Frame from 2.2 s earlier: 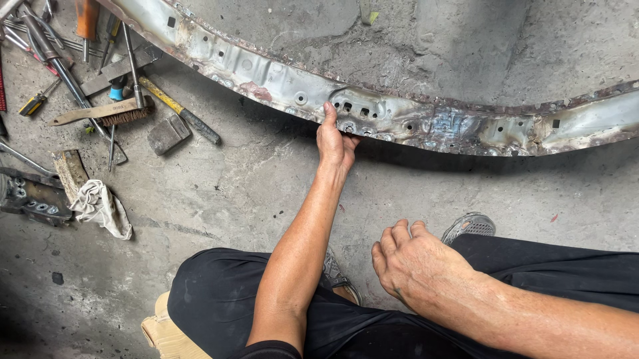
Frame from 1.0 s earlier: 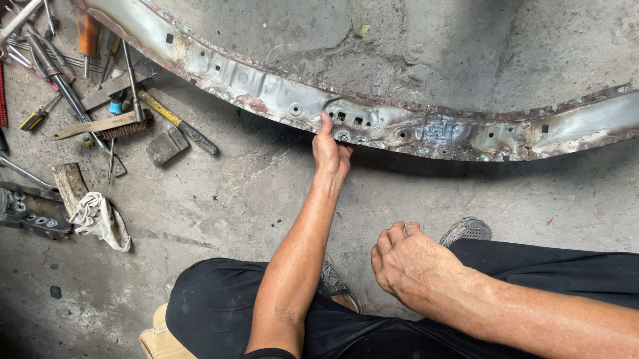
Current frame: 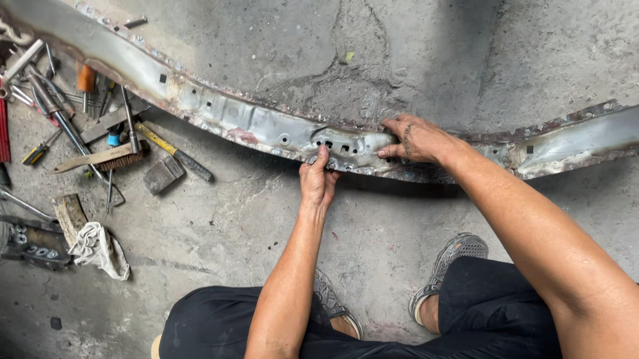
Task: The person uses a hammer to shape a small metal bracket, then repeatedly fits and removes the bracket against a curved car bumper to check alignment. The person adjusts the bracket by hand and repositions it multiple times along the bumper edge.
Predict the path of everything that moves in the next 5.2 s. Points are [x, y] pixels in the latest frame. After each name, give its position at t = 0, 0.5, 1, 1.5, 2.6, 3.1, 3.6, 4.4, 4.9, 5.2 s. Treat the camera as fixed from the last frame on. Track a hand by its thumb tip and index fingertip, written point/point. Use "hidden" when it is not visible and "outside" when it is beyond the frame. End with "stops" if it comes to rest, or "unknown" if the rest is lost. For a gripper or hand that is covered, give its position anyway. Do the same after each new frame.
left hand: [322, 147]/[328, 143] [320, 158]/[325, 154] [321, 154]/[328, 151] [320, 159]/[327, 157] [322, 155]/[330, 151] [319, 154]/[332, 150] [319, 152]/[333, 147] [315, 157]/[329, 152] stops
right hand: [382, 156]/[384, 122] [352, 132]/[351, 128] [358, 129]/[355, 125] [367, 132]/[359, 127] [361, 127]/[360, 123] [364, 126]/[364, 126] [367, 123]/[366, 123] [341, 148]/[356, 126] [342, 147]/[353, 125] [344, 143]/[353, 124]

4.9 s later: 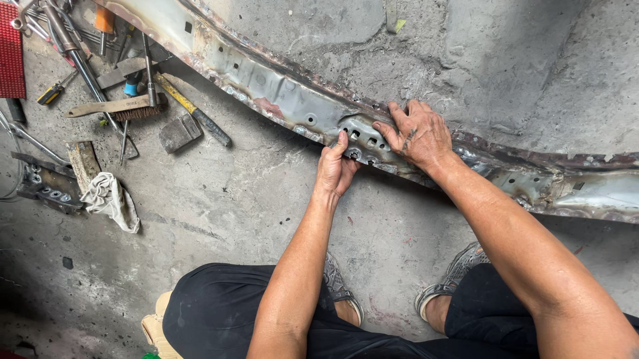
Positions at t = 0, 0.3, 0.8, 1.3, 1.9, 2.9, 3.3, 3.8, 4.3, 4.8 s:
right hand: [376, 129]/[390, 105] [378, 125]/[391, 105] [377, 127]/[390, 103] [384, 130]/[393, 103] [383, 129]/[391, 104] [383, 128]/[402, 117] [383, 126]/[401, 113] [384, 126]/[397, 110] stops

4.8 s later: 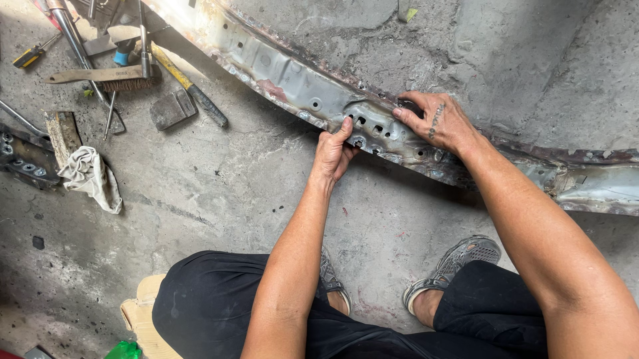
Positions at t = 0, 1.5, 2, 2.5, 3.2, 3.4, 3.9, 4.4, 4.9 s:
right hand: [392, 114]/[401, 100] [398, 108]/[403, 96] [399, 107]/[404, 97] [399, 107]/[404, 96] [400, 105]/[405, 96] [400, 105]/[404, 96] [406, 102]/[405, 96] stops

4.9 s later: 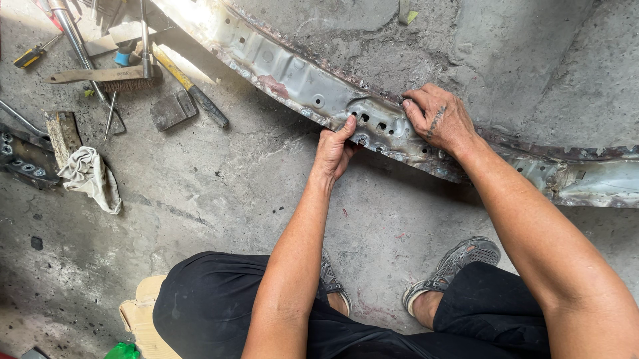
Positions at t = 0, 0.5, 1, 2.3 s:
left hand: [351, 118]/[360, 118] [352, 118]/[361, 118] [356, 110]/[364, 110] [353, 126]/[350, 107]
right hand: [406, 103]/[405, 96] [407, 103]/[406, 96] [408, 101]/[403, 91] [456, 124]/[448, 101]

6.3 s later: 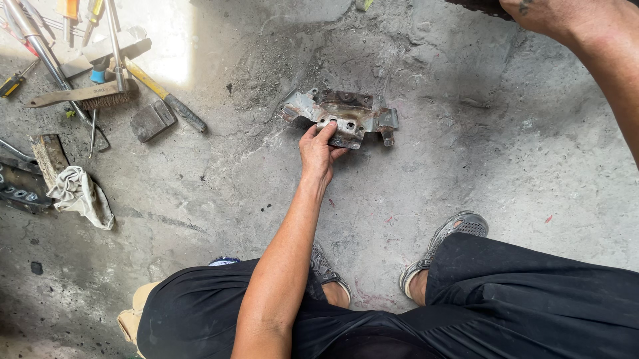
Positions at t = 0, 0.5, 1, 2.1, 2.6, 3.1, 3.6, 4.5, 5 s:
small metal bracket: [342, 116] [343, 113] [353, 76] outside outside [384, 9] outside outside outside
left hand: [331, 122]/[335, 121] [332, 119]/[335, 118] [344, 87]/[349, 82] outside outside [369, 1]/[377, 1] outside outside outside

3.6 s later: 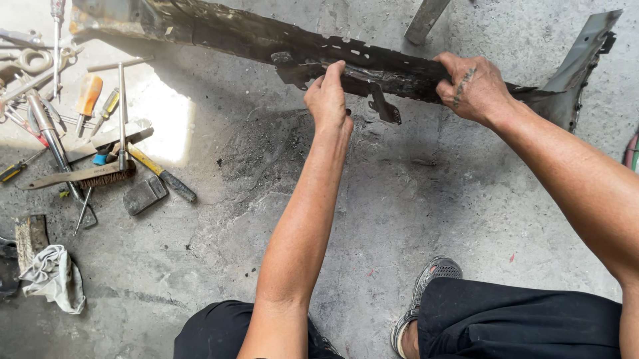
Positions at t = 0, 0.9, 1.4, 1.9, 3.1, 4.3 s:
long curved metal car bumper: [344, 56] [365, 49] [358, 45] [351, 51] stops
small metal bracket: [337, 80] [345, 64] [346, 66] [344, 71] [341, 69] [346, 77]
left hand: [339, 65]/[341, 69] [350, 38]/[345, 53] [338, 73]/[317, 79] [342, 72]/[333, 71] [340, 70]/[330, 70] [346, 82]/[337, 76]
right hand: [447, 82]/[438, 67] [410, 104]/[420, 91] [404, 103]/[414, 94] [408, 110]/[414, 97] [410, 105]/[411, 89] [414, 112]/[418, 101]

